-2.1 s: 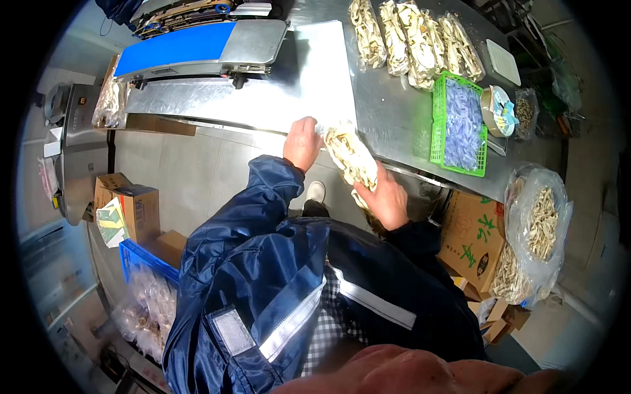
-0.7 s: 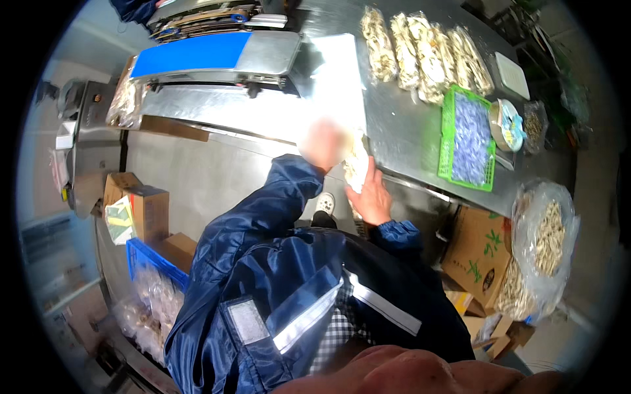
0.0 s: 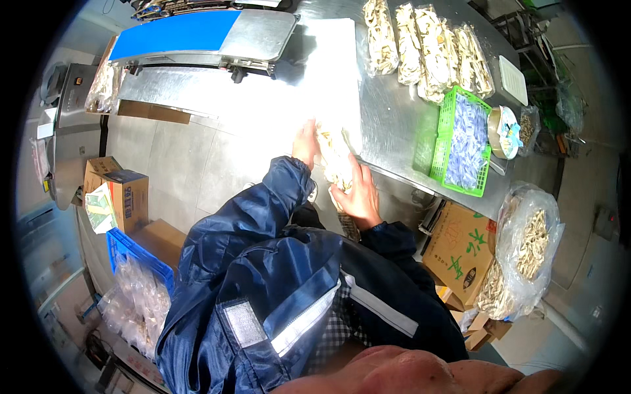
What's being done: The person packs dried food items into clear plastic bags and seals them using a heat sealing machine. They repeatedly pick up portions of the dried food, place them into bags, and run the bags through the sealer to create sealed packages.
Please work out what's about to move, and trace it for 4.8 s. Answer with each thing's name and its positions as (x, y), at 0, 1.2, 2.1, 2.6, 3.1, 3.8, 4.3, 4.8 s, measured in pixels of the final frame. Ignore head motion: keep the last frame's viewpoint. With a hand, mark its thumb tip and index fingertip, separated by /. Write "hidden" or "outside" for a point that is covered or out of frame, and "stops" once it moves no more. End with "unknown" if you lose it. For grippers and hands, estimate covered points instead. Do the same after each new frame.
clear tray of dried food strips: (338, 169) (337, 174) (335, 170) (334, 170) (331, 171) (332, 174) (380, 167) (350, 170)
clear plastic bag: (328, 74) (328, 74) (328, 74) (328, 74) (330, 76) (331, 78) (380, 27) outside
left hand: (312, 117)/(318, 118) (303, 132)/(300, 126) (308, 135)/(302, 124) (307, 133)/(304, 131) (305, 132)/(302, 133) (315, 133)/(307, 132) (386, 101)/(368, 72) (369, 89)/(338, 48)
right hand: (336, 188)/(355, 155) (338, 177)/(350, 153) (335, 182)/(350, 149) (336, 181)/(349, 148) (334, 185)/(345, 149) (331, 195)/(347, 160) (362, 193)/(406, 155) (398, 100)/(404, 76)

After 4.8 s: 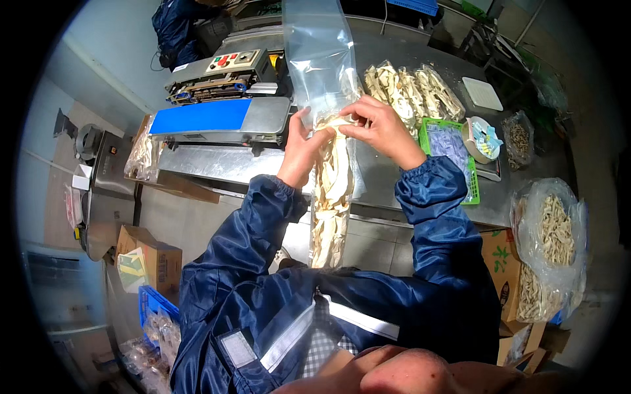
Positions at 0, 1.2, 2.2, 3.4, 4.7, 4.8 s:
clear tray of dried food strips: (332, 187) (320, 186) (319, 188) (316, 187) stops
clear plastic bag: (320, 57) (308, 65) (305, 69) (301, 69) (292, 70) (287, 71)
left hand: (330, 130)/(310, 112) (314, 132)/(297, 116) (313, 132)/(292, 115) (309, 130)/(287, 110) (307, 134)/(280, 114) (307, 134)/(280, 115)
right hand: (344, 128)/(344, 114) (335, 132)/(331, 122) (338, 125)/(337, 116) (321, 130)/(321, 114) (300, 120)/(302, 109) (305, 118)/(304, 107)

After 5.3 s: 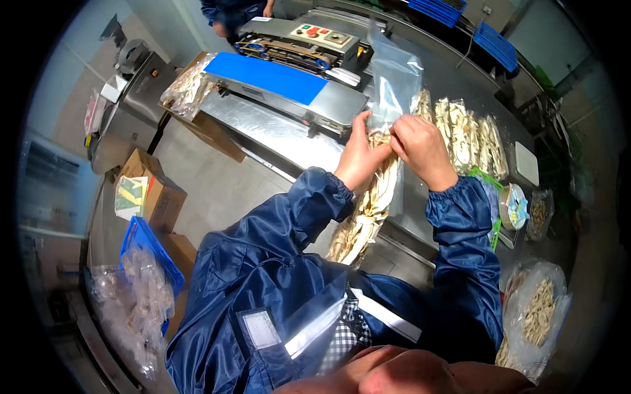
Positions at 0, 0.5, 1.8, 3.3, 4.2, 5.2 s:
clear plastic bag: (394, 81) (389, 68) (408, 64) (384, 74) (410, 81) (409, 87)
left hand: (389, 145)/(367, 113) (382, 140)/(366, 121) (383, 134)/(365, 116) (370, 149)/(357, 130) (384, 178)/(364, 146) (386, 181)/(373, 147)
right hand: (397, 137)/(402, 134) (398, 139)/(400, 132) (397, 139)/(400, 136) (396, 139)/(399, 134) (406, 116)/(392, 113) (415, 142)/(405, 131)

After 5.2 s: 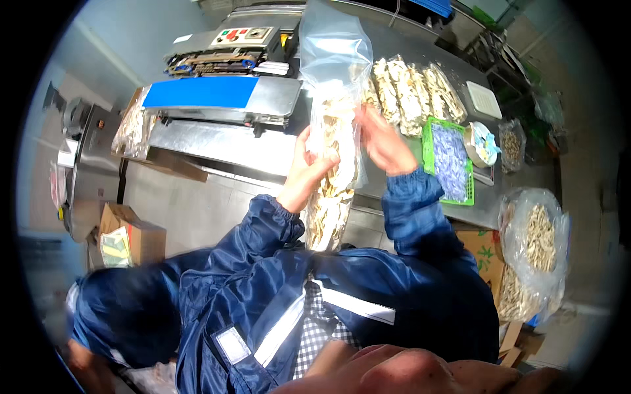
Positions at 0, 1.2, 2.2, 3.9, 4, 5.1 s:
clear tray of dried food strips: (332, 169) (338, 177) (336, 176) (357, 179) (358, 177) (384, 159)
clear plastic bag: (334, 59) (359, 76) (351, 94) (429, 156) (431, 154) (436, 100)
left hand: (335, 158)/(316, 129) (333, 180)/(325, 161) (318, 168)/(344, 176) (347, 192)/(364, 147) (348, 193)/(366, 146) (384, 164)/(382, 135)
right hand: (353, 111)/(343, 103) (348, 116)/(348, 107) (346, 178)/(357, 151) (458, 120)/(472, 96) (460, 119)/(472, 96) (443, 143)/(466, 141)

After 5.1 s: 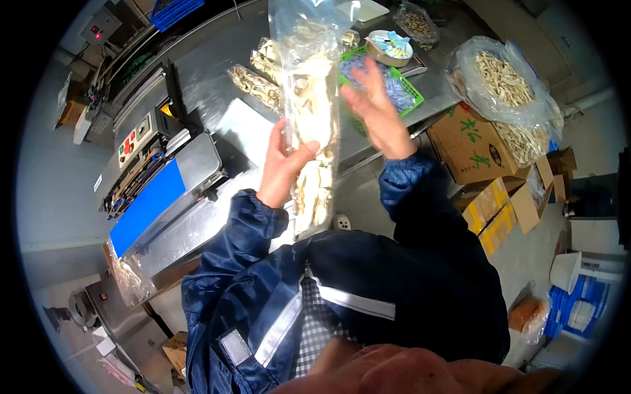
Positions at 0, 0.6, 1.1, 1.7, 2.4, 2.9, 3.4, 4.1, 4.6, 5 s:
clear tray of dried food strips: (313, 138) (312, 192) (299, 194) (285, 187) (281, 189) (281, 187) (290, 187) (297, 187) stops
clear plastic bag: (311, 54) (301, 119) (282, 116) (255, 129) (254, 143) (255, 141) (269, 143) (274, 143) (273, 147) (273, 149)
left hand: (315, 144)/(295, 121) (316, 205)/(304, 186) (283, 171)/(294, 159) (269, 168)/(277, 160) (300, 214)/(266, 176) (301, 209)/(266, 176) (309, 212)/(278, 172) (313, 211)/(280, 178) (315, 212)/(280, 176) (315, 211)/(280, 181)
right hand: (345, 85)/(366, 62) (309, 182)/(302, 176) (300, 211)/(294, 191) (303, 206)/(308, 185) (301, 200)/(295, 191) (301, 195)/(296, 189) (306, 197)/(303, 196) (305, 205)/(300, 204) (307, 208)/(302, 202) (310, 212)/(307, 207)

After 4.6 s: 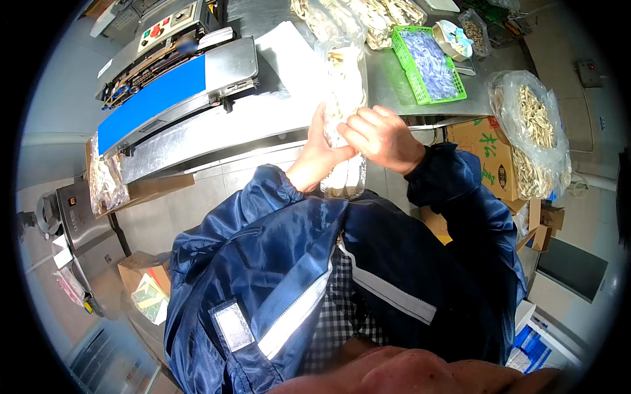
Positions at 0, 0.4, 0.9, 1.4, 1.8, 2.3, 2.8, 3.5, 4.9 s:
clear tray of dried food strips: (345, 118) (341, 120) (333, 118) (328, 116) (333, 120) (345, 128) (331, 123) (322, 121) (311, 114)
clear plastic bag: (341, 67) (337, 70) (324, 67) (318, 65) (329, 74) (352, 87) (330, 86) (322, 86) (341, 54)
left hand: (355, 148)/(328, 101) (353, 148)/(322, 107) (345, 145)/(314, 105) (342, 143)/(308, 100) (336, 157)/(301, 114) (336, 179)/(322, 131) (335, 174)/(313, 129) (319, 171)/(294, 135) (314, 134)/(302, 79)
right hand: (355, 140)/(354, 131) (353, 146)/(352, 139) (353, 137)/(352, 128) (351, 141)/(354, 133) (350, 157)/(347, 142) (348, 175)/(354, 170) (343, 162)/(342, 153) (326, 173)/(325, 166) outside

